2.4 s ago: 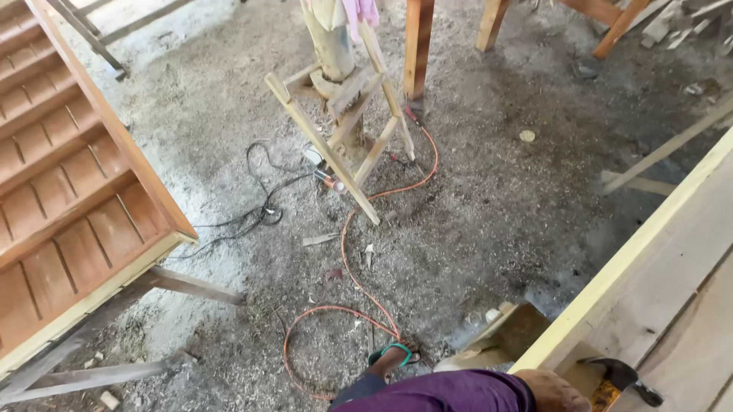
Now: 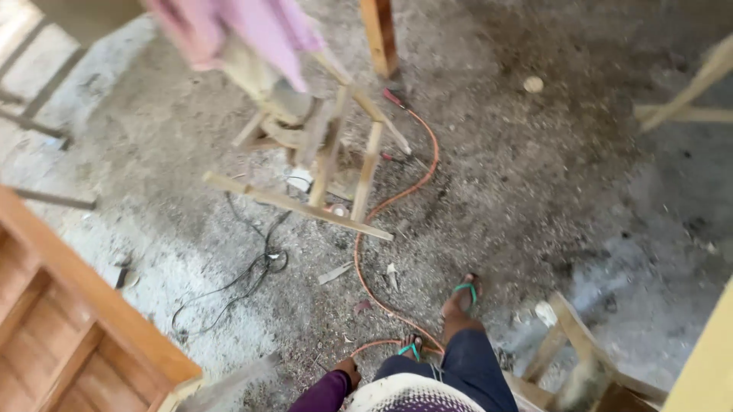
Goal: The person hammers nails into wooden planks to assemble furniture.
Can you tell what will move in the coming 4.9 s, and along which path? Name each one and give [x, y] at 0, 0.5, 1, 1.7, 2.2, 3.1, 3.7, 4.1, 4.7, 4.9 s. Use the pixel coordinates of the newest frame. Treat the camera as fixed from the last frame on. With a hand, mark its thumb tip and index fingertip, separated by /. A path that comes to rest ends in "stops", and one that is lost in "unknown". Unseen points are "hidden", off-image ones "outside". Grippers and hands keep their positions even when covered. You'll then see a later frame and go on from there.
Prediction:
small metal nail punch: hidden hidden hidden hidden [607, 26] outside outside outside outside outside
left hand: [359, 370]/[356, 367] [419, 235]/[420, 232] [408, 181]/[405, 183] [532, 84]/[529, 88] [613, 34]/[605, 39] outside outside outside outside outside

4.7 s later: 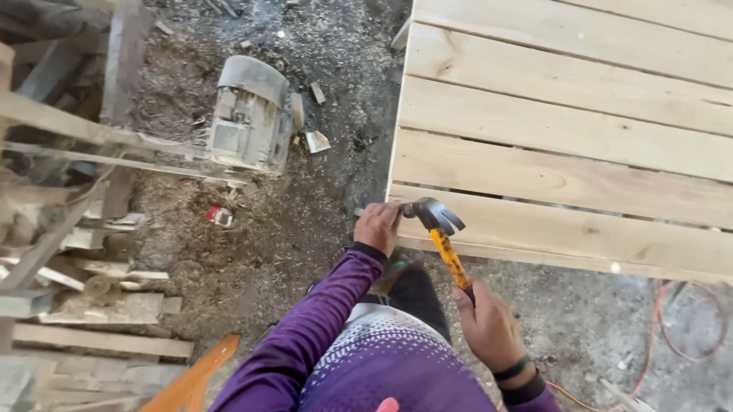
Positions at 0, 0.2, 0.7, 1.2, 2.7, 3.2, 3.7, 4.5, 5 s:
claw hammer with yellow handle: [451, 260] [485, 264] [473, 238] [435, 201] [435, 179] [463, 124] [429, 132] [447, 124] [453, 55]
small metal nail punch: [388, 207] [386, 208] [408, 142] [408, 137] [415, 79] [415, 85] [417, 89] [428, 22] [427, 37]
left hand: [400, 211]/[401, 204] [391, 200]/[390, 198] [411, 148]/[405, 146] [408, 143]/[401, 141] [416, 89]/[411, 87] [412, 92]/[408, 90] [410, 91]/[414, 88] [422, 38]/[416, 35] [419, 38]/[423, 38]
right hand: [460, 290]/[468, 290] [483, 292]/[483, 299] [468, 269]/[461, 279] [418, 230]/[410, 239] [413, 204]/[402, 217] [435, 152]/[426, 163] [409, 157]/[410, 171] [426, 141]/[423, 149] [444, 61]/[444, 73]

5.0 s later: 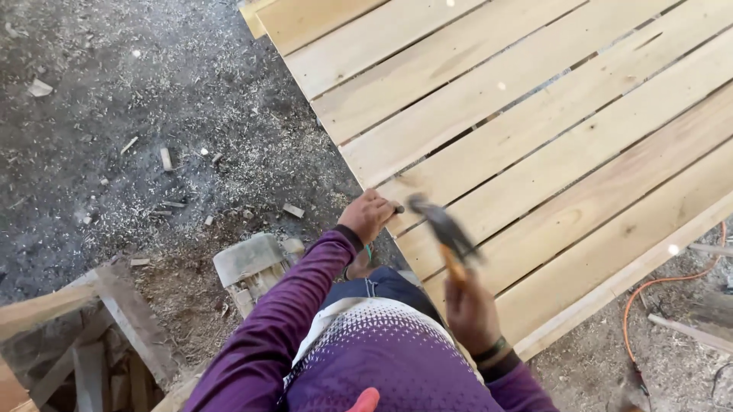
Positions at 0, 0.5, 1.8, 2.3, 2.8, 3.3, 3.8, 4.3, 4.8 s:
claw hammer with yellow handle: [455, 263] [476, 244] [426, 158] [398, 142] [371, 54] [347, 91] [351, 89] [357, 59] [339, 87]
small metal nail punch: [397, 209] [353, 160] [319, 118] [323, 104] stops
left hand: [391, 216]/[394, 212] [357, 165]/[352, 168] [326, 126]/[325, 129] [328, 111]/[324, 114] stops
right hand: [455, 281]/[458, 281] [469, 268]/[466, 281] [420, 185]/[425, 202] [397, 165]/[400, 182] [365, 86]/[371, 97] [351, 111]/[364, 115] [352, 112]/[366, 114] [358, 84]/[370, 86] [346, 104]/[360, 108]

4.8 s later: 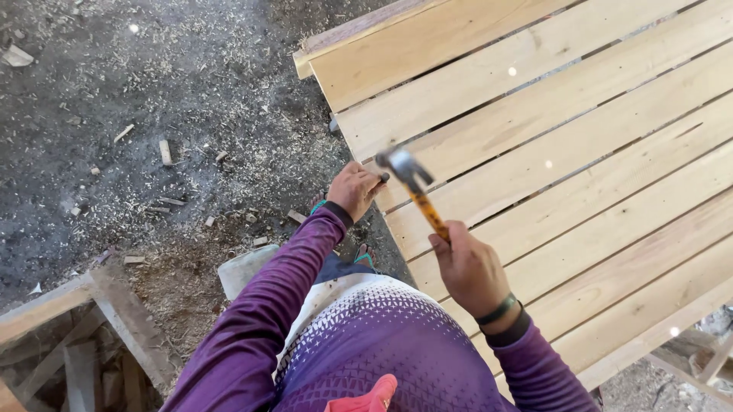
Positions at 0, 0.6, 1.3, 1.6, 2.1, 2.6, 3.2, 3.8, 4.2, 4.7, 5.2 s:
claw hammer with yellow handle: [427, 211] [422, 215] [435, 198] [431, 197] [457, 159] [431, 140] [400, 110] [430, 124] [493, 191] [504, 175] outside
small metal nail punch: [381, 179] [383, 177] [351, 118] [353, 121] [356, 129] [318, 75] [329, 74] [323, 63] [437, 18] outside [478, 6]
left hand: [385, 187]/[380, 185] [386, 187]/[381, 185] [354, 126]/[348, 126] [356, 132]/[347, 131] [358, 134]/[356, 130] [328, 87]/[324, 91] [331, 80]/[324, 79] [331, 72]/[328, 69] [440, 25]/[431, 22] [477, 9]/[470, 9] [476, 14]/[476, 8]
right hand: [436, 235]/[446, 234] [436, 240]/[449, 234] [429, 219]/[435, 229] [422, 219]/[426, 233] [425, 177]/[427, 178] [420, 168]/[421, 185] [398, 137]/[403, 148] [424, 147]/[425, 162] [483, 207]/[485, 221] [493, 195]/[496, 209] [574, 12]/[571, 21]

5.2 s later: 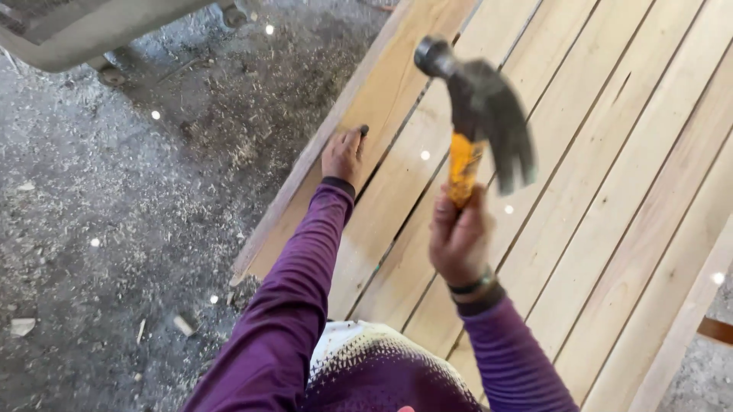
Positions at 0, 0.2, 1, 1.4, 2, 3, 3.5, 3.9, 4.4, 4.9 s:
claw hammer with yellow handle: [463, 166] [404, 169] [488, 277] [532, 232] [529, 265] [507, 253] [552, 324] [566, 331] [601, 315] [588, 353]
small metal nail punch: [362, 132] [367, 135] [408, 167] [413, 163] [435, 172] [460, 193] [500, 214] [505, 220] [515, 225] [532, 239]
left hand: [364, 138]/[361, 134] [366, 139]/[363, 133] [413, 170]/[413, 162] [414, 170]/[415, 163] [431, 178]/[432, 175] [461, 201]/[460, 194] [502, 219]/[500, 214] [505, 228]/[505, 222] [509, 232]/[513, 227] [532, 246]/[533, 239]
right hand: [444, 194]/[447, 190] [406, 196]/[418, 202] [479, 299]/[475, 313] [509, 262]/[504, 257] [512, 291]/[503, 299] [502, 279]/[503, 281] [537, 346]/[528, 350] [551, 352]/[539, 356] [576, 327]/[571, 328] [574, 373]/[559, 376]

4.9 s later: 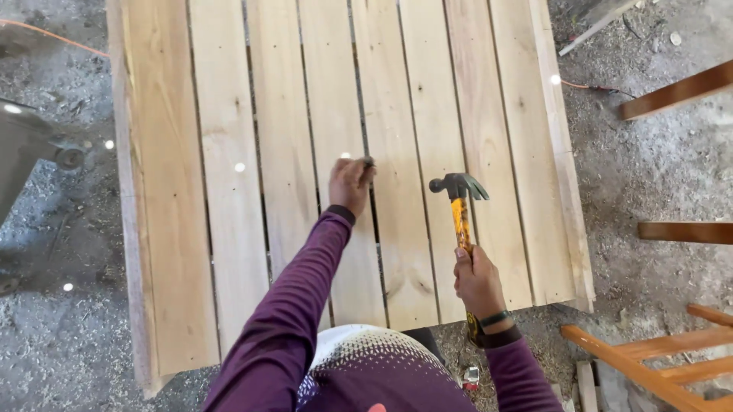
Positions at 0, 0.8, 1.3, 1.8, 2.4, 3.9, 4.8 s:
claw hammer with yellow handle: [462, 223] [521, 190] [511, 203] [550, 213] [522, 193] [605, 225] [689, 196]
small metal nail punch: [366, 164] [399, 168] [397, 162] [444, 159] [445, 162] [521, 140] [548, 147]
left hand: [371, 169]/[368, 163] [402, 171]/[400, 164] [406, 163]/[406, 157] [450, 163]/[450, 154] [449, 168]/[452, 164] [524, 149]/[522, 144] [548, 151]/[547, 146]
right hand: [459, 248]/[456, 258] [526, 222]/[525, 222] [515, 226]/[514, 230] [552, 237]/[549, 246] [532, 215]/[537, 220] [601, 250]/[595, 263] [668, 205]/[653, 205]

